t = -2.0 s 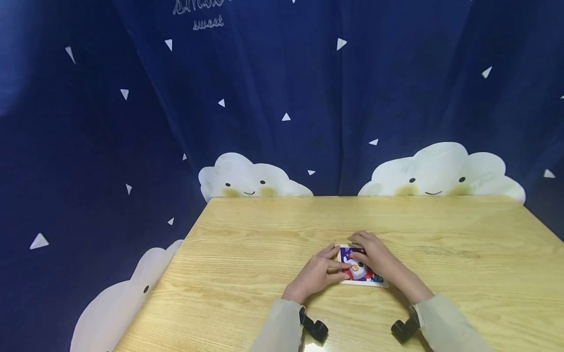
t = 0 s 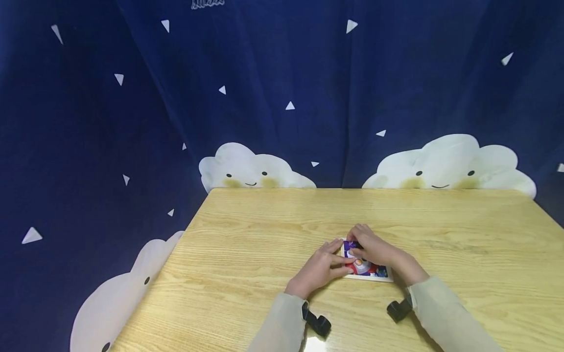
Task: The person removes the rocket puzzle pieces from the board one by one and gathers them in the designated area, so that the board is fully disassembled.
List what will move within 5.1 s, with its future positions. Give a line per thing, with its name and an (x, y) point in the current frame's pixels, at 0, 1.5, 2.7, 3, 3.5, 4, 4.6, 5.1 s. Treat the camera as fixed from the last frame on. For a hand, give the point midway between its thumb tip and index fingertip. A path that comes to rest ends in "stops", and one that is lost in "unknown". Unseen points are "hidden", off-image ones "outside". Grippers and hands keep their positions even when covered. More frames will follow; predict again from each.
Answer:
purple corner puzzle piece: (349, 245) (349, 246) (351, 246) (351, 245) (353, 244) (361, 243) (372, 242) (386, 243)
right hand: (351, 245) (353, 244) (355, 240) (356, 239) (357, 237) (365, 237) (377, 237) (391, 237)

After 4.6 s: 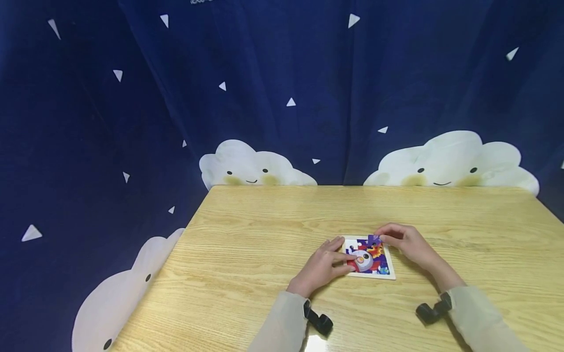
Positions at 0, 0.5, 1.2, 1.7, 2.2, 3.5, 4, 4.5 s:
purple corner puzzle piece: (374, 240) (388, 240) (403, 243) (410, 244) stops
right hand: (378, 234) (392, 235) (407, 236) (415, 238) (416, 238) (412, 238) (413, 237) (400, 237)

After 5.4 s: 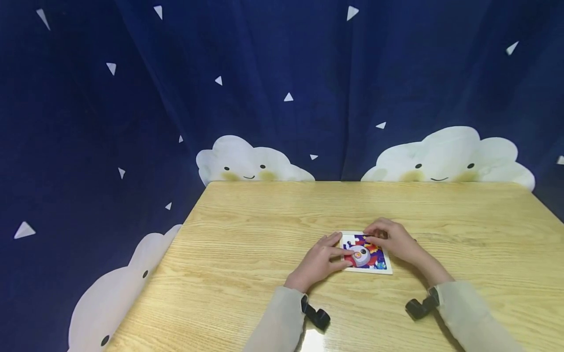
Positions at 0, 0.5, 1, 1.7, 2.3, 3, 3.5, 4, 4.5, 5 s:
purple and red edge puzzle piece: (360, 239) (360, 239) (361, 239) (361, 239) (362, 238) (361, 238) (361, 237) (362, 236) (373, 236) (387, 236)
right hand: (367, 236) (363, 238) (361, 240) (362, 239) (363, 238) (365, 238) (364, 237) (368, 236) (379, 236) (393, 236)

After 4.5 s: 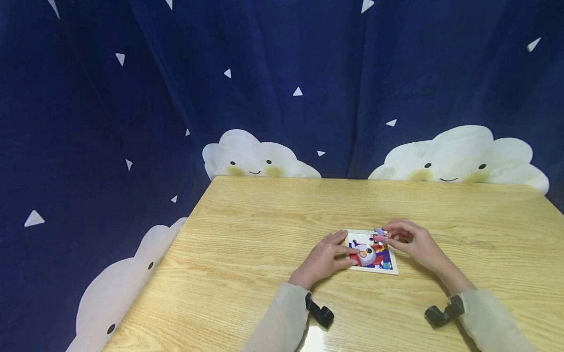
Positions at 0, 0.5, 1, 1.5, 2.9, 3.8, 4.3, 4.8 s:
purple and red edge puzzle piece: (380, 235) (394, 235) (412, 237) (424, 238) (433, 241) stops
right hand: (385, 235) (400, 235) (417, 237) (430, 238) (440, 239) (440, 239) (432, 237) (403, 238)

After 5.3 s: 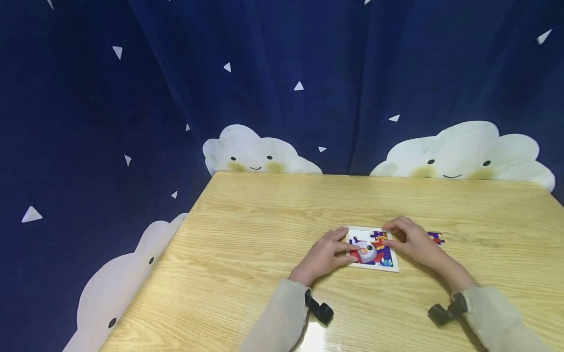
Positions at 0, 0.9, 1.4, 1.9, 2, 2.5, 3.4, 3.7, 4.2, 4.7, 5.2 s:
purple and orange corner puzzle piece: (380, 236) (380, 236) (379, 234) (379, 235) (379, 235) (379, 234) (380, 235) (381, 233) (386, 233) (400, 234) (417, 235)
right hand: (385, 236) (382, 237) (382, 236) (382, 237) (382, 237) (382, 236) (385, 232) (387, 231) (392, 230) (405, 231) (423, 232)

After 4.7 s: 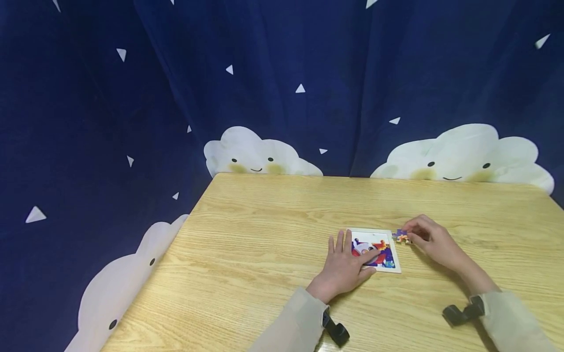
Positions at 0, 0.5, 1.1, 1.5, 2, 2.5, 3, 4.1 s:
purple and orange corner puzzle piece: (401, 236) (418, 237) (439, 237) (452, 239) (460, 239) stops
right hand: (406, 233) (423, 234) (444, 234) (458, 235) (467, 235) (466, 236) (464, 236) (462, 235)

